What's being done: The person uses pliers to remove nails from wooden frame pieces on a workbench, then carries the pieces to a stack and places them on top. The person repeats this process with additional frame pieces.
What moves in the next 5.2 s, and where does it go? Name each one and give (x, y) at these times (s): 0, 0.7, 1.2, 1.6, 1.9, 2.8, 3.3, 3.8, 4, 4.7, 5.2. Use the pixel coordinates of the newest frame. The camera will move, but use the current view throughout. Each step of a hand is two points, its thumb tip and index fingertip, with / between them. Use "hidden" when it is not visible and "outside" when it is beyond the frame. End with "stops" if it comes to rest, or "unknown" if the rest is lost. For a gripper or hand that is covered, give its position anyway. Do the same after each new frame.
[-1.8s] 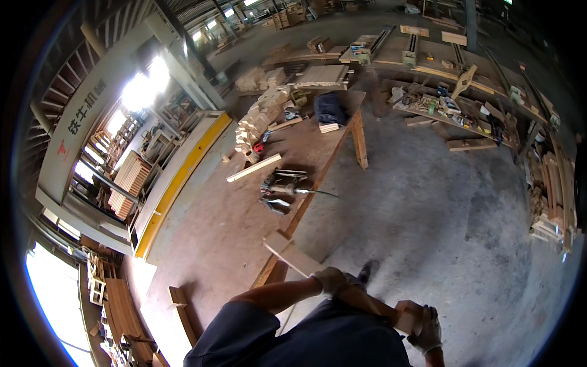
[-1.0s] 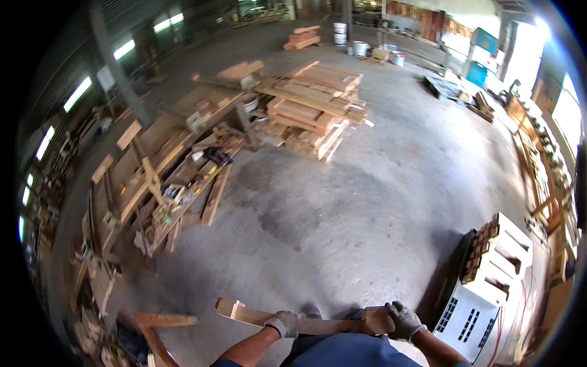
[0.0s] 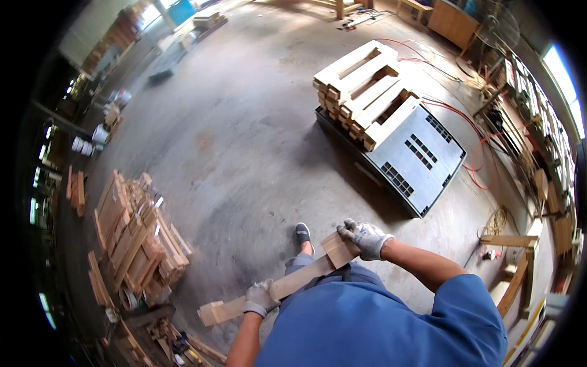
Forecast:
curved wooden frame piece with block ends: (284, 287) (288, 215) (320, 175) (335, 155) (344, 130) (345, 140) (364, 133) (367, 135) (368, 136) (378, 138) (412, 155)
left hand: (280, 301)/(270, 283) (276, 227)/(280, 210) (309, 192)/(308, 175) (321, 168)/(326, 156) (330, 139)/(339, 130) (332, 139)/(336, 130) (331, 136)/(337, 129) (361, 141)/(357, 137) (365, 142)/(361, 137) (383, 143)/(389, 144) (401, 144)/(408, 138)
right hand: (361, 247)/(341, 227) (369, 238)/(371, 209) (405, 190)/(400, 163) (412, 185)/(412, 161) (417, 169)/(422, 149) (424, 177)/(419, 182) (431, 154)/(421, 157) (418, 159)/(422, 165) (395, 158)/(404, 158) (389, 167)/(394, 161) (406, 168)/(412, 173)

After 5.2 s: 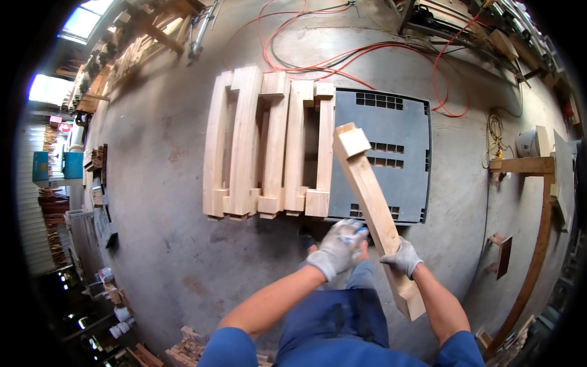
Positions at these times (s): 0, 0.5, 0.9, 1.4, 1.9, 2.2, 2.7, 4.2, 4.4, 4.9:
curved wooden frame piece with block ends: (378, 218) (369, 176) (354, 165) (347, 155) (345, 153) (344, 155) (345, 157) (354, 154) (351, 158) (348, 156)
left hand: (359, 250)/(362, 231) (299, 206)/(292, 185) (294, 186)/(296, 166) (293, 194)/(296, 168) (294, 193)/(297, 167) (290, 189)/(296, 167) (292, 190)/(296, 166) (290, 189)/(296, 166) (290, 187)/(296, 166) (294, 194)/(296, 166)
right hand: (380, 259)/(389, 242) (364, 191)/(370, 191) (347, 178)/(355, 178) (340, 167)/(351, 167) (339, 163)/(347, 164) (339, 171)/(351, 170) (338, 171)/(351, 172) (344, 167)/(350, 159) (352, 174)/(368, 169) (341, 178)/(357, 177)

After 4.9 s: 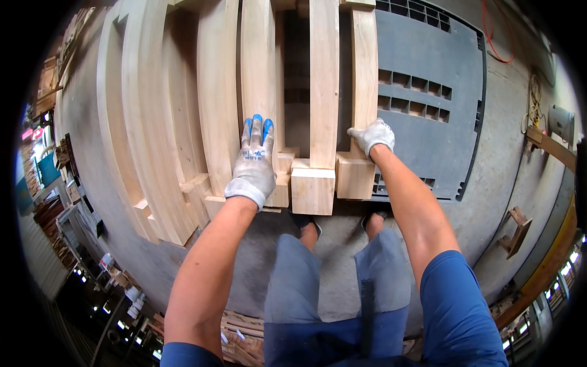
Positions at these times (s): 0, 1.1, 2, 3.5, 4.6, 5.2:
left hand: (270, 170)/(268, 122) (268, 171)/(266, 125) (304, 319)/(292, 304) (325, 326)/(322, 319) (461, 259)/(458, 245) (485, 261)/(481, 249)
right hand: (351, 131)/(375, 128) (348, 132)/(369, 131) (423, 294)/(422, 295) (410, 332)/(405, 329) (446, 324)/(442, 324) (465, 305)/(459, 305)

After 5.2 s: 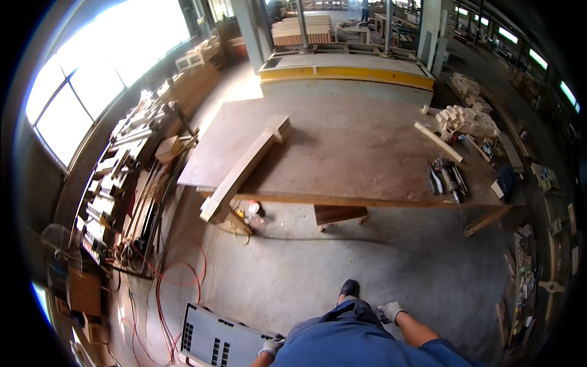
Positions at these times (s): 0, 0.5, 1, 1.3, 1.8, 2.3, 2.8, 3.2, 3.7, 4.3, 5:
curved wooden frame piece with block ends: (246, 165) (246, 165) (246, 163) (250, 161) (302, 173) (330, 160) (334, 163) (332, 162) (339, 160) (367, 159) (368, 157)
metal pliers: (435, 180) (435, 180) (435, 180) (435, 180) (435, 180) (435, 180) (427, 183) (410, 193) (372, 231) (359, 235) (362, 220)
left hand: (286, 340)/(282, 340) (275, 254)/(268, 249) (252, 185)/(240, 166) (253, 178)/(244, 170) (292, 186)/(299, 176) (336, 181)/(347, 166) (336, 181)/(346, 169) (339, 182)/(347, 170) (341, 178)/(355, 176) (369, 172)/(374, 172) (372, 172)/(377, 171)
right hand: (376, 310)/(380, 312) (389, 271)/(388, 275) (367, 279)/(369, 282) (365, 262)/(365, 266) (364, 260)/(362, 269) (422, 202)/(433, 202) (421, 194)/(428, 196) (404, 208)/(397, 210) (358, 242)/(355, 244) (345, 245)/(344, 251) (349, 231)/(349, 238)

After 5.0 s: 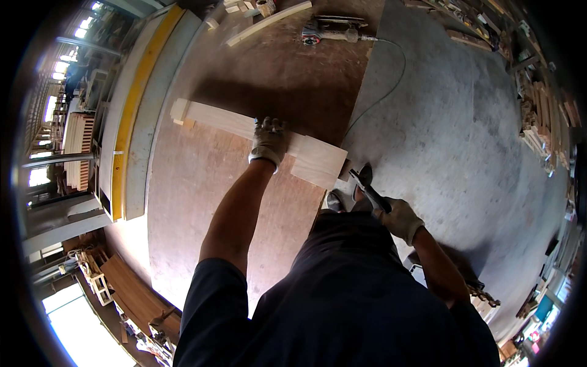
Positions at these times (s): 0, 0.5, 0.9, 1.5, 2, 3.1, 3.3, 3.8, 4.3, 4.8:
metal pliers: (370, 192) (371, 185) (367, 184) (364, 183) (364, 181) (366, 186) (364, 185) (369, 188) (365, 194) (372, 183)
right hand: (375, 211)/(376, 206) (387, 202)/(389, 184) (394, 196)/(392, 175) (390, 193)/(388, 172) (383, 197)/(391, 190) (392, 200)/(396, 186) (390, 200)/(396, 188) (385, 205)/(392, 201) (371, 215)/(369, 209) (376, 200)/(377, 194)

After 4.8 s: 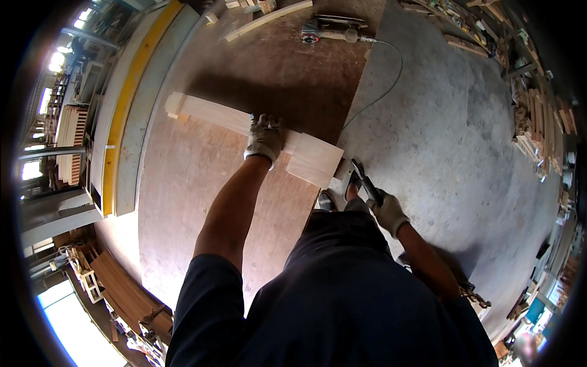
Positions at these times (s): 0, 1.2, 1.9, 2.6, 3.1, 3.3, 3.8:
metal pliers: (367, 183) (363, 183) (374, 186) (365, 187) (355, 201) stops
left hand: (278, 129)/(278, 120) (282, 128)/(283, 119) (271, 138)/(273, 132) (274, 144)/(277, 129) stops
right hand: (369, 200)/(371, 194) (389, 188)/(387, 168) (384, 201)/(385, 190) (378, 200)/(380, 197) (365, 217)/(361, 218) (367, 212)/(362, 215) (364, 209)/(360, 219)

